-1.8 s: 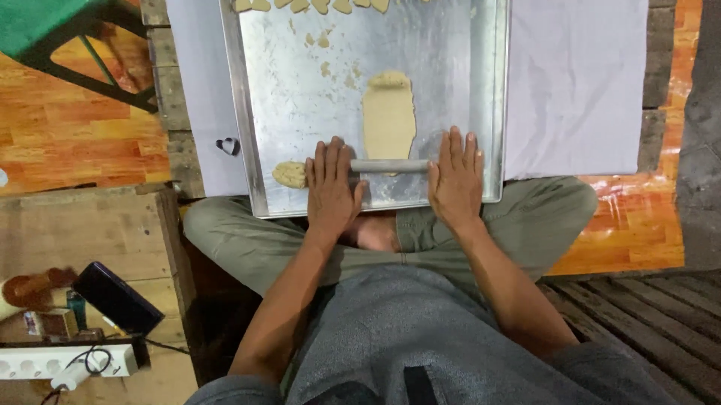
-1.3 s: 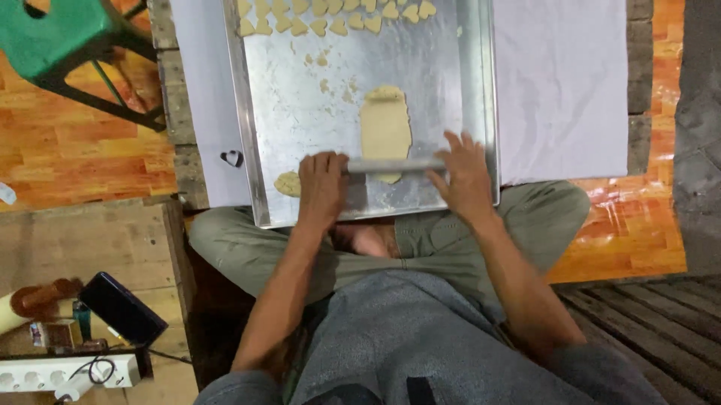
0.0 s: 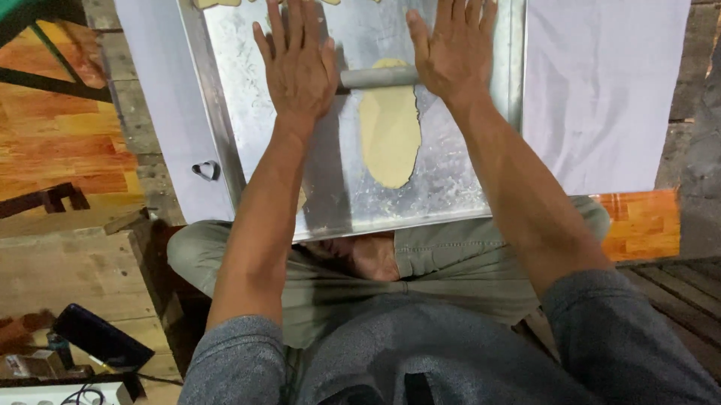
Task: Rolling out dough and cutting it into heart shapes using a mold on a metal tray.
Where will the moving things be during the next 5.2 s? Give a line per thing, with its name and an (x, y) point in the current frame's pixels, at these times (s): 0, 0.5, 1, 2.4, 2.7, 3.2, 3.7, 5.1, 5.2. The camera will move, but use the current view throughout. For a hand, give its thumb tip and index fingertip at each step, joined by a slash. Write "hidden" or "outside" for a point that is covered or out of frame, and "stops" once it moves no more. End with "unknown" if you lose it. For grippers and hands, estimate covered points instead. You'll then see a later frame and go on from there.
gray rolling pin: (379, 78) (380, 78) (381, 78) (401, 204) (397, 145) (393, 119) (391, 121) (400, 198) (401, 202)

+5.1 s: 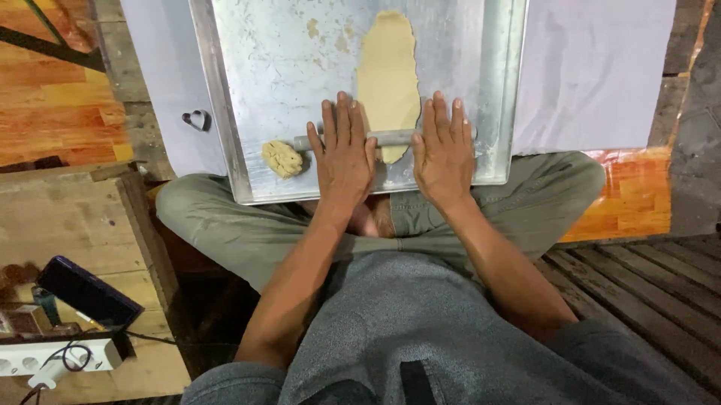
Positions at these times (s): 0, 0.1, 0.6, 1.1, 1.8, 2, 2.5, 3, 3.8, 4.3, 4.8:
gray rolling pin: (385, 138) (386, 143) (386, 174) (377, 185) (404, 156) (391, 171) (381, 185) (377, 185) (365, 133) (365, 144) (369, 157)
smaller piece of dough: (282, 158) (282, 158) (282, 158) (306, 155) (345, 151) (351, 142) stops
left hand: (374, 135)/(355, 100) (375, 143)/(356, 109) (364, 185)/(360, 157) (304, 204)/(299, 180) (355, 200)/(316, 160) (298, 208)/(272, 174) (326, 171)/(312, 156) (315, 166)/(302, 141) (307, 109)/(287, 70) (315, 123)/(293, 94) (318, 130)/(293, 100)
right hand: (416, 134)/(427, 100) (417, 142)/(428, 109) (423, 184)/(427, 156) (446, 194)/(444, 173) (458, 192)/(462, 172) (444, 190)/(444, 170) (422, 191)/(419, 173) (402, 187)/(415, 166) (399, 100)/(424, 64) (404, 112)/(423, 76) (405, 125)/(428, 89)

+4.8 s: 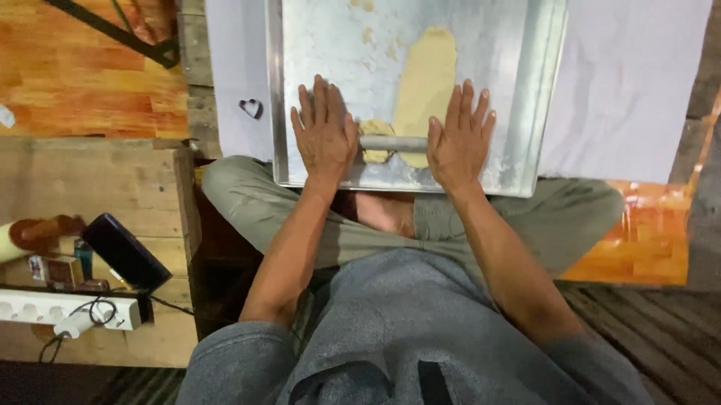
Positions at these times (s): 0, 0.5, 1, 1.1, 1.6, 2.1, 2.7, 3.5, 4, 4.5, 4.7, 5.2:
gray rolling pin: (393, 144) (389, 140) (387, 134) (387, 133) (394, 171) (385, 186) (388, 152) (380, 119) (379, 86) (379, 87) (379, 103) (376, 106)
smaller piece of dough: (375, 141) (375, 141) (375, 141) (375, 141) (372, 146) (374, 119) (370, 102) stops
left hand: (350, 113)/(331, 83) (352, 96)/(330, 70) (346, 88)/(319, 58) (346, 90)/(319, 60) (365, 159)/(354, 129) (365, 122)/(368, 111) (342, 123)/(323, 97) (338, 92)/(321, 58) (341, 38)/(315, 3) (342, 37)/(321, 7) (346, 74)/(321, 44) (333, 76)/(317, 44)
right hand: (431, 117)/(456, 87) (428, 118)/(457, 87) (423, 98)/(456, 64) (425, 100)/(457, 66) (411, 181)/(426, 165) (416, 190)/(420, 174) (422, 173)/(431, 155) (415, 84)/(446, 51) (418, 37)/(452, 5) (417, 34)/(449, 3) (414, 65)/(444, 31) (415, 74)/(443, 40)

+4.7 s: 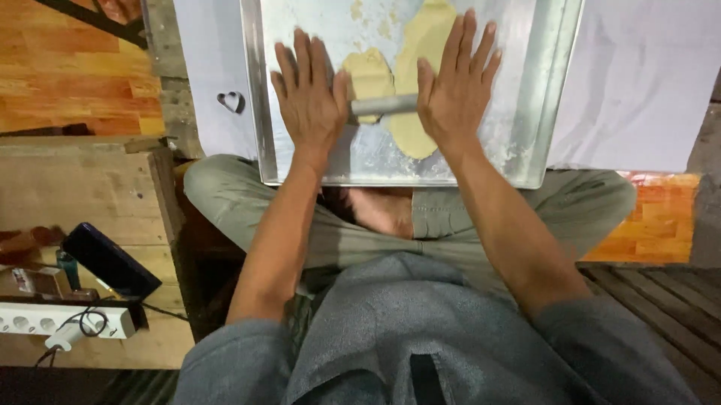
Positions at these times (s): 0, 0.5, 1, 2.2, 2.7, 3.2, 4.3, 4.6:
gray rolling pin: (384, 105) (380, 109) (382, 77) (383, 74) (382, 98) (388, 120) (383, 117) (383, 113)
right hand: (423, 60)/(459, 21) (424, 71)/(457, 32) (430, 2)/outside outside (429, 33)/outside (431, 92)/(472, 57) (425, 71)/(462, 32) (425, 69)/(463, 30)

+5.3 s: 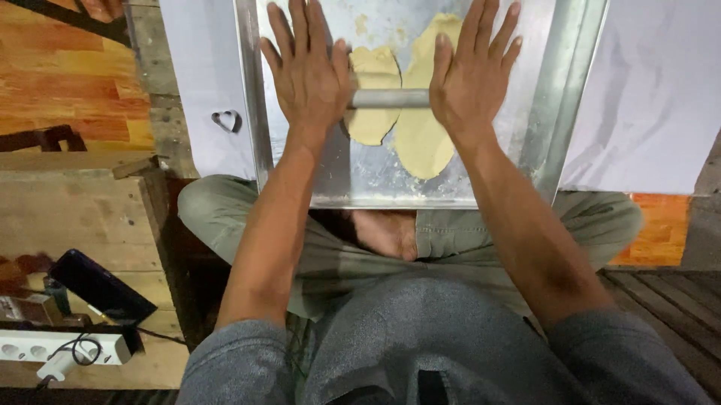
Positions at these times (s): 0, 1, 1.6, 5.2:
gray rolling pin: (391, 98) (392, 98) (397, 97) (403, 59)
left hand: (342, 44)/outside (345, 21)/outside (349, 61)/(333, 17) (364, 16)/outside
right hand: (443, 39)/outside (450, 28)/outside (447, 62)/(476, 18) outside

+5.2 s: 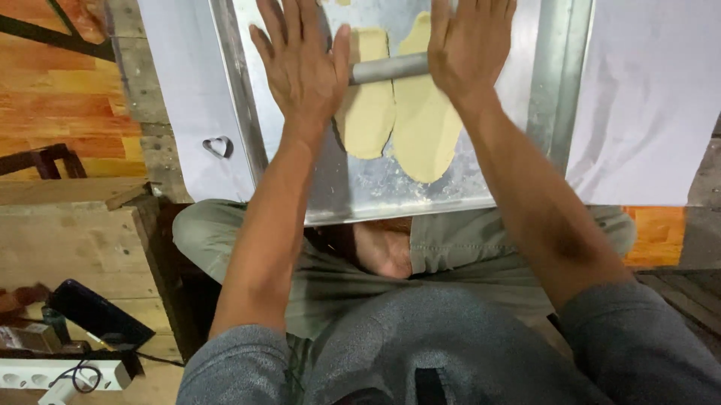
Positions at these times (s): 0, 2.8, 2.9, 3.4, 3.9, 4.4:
gray rolling pin: (389, 69) (408, 80) (407, 87) (405, 98) (403, 102) (411, 109)
left hand: (348, 28)/outside (367, 45)/(318, 4) (366, 64)/(321, 25) (362, 83)/(326, 45) (360, 85)/(327, 52) (367, 100)/(335, 66)
right hand: (439, 6)/outside (460, 19)/outside (459, 30)/outside (458, 58)/(485, 16) (460, 66)/(485, 27) (466, 76)/(488, 37)

